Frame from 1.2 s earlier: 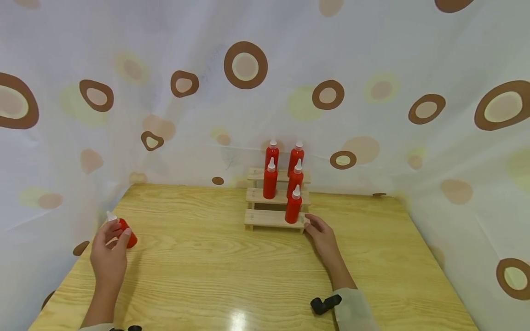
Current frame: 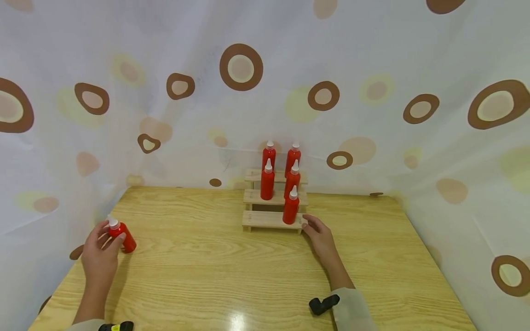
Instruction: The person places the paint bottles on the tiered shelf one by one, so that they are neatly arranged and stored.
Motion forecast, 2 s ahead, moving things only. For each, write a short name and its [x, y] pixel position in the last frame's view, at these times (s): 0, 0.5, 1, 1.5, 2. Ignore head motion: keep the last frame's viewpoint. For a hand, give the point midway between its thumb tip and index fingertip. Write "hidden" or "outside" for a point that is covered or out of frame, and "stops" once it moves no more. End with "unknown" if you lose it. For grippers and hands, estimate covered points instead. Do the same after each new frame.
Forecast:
red paint bottle with white cap: [122, 237] [146, 231] [180, 224] [217, 218] [246, 211]
left hand: [129, 223] [152, 217] [189, 210] [226, 205] [254, 199]

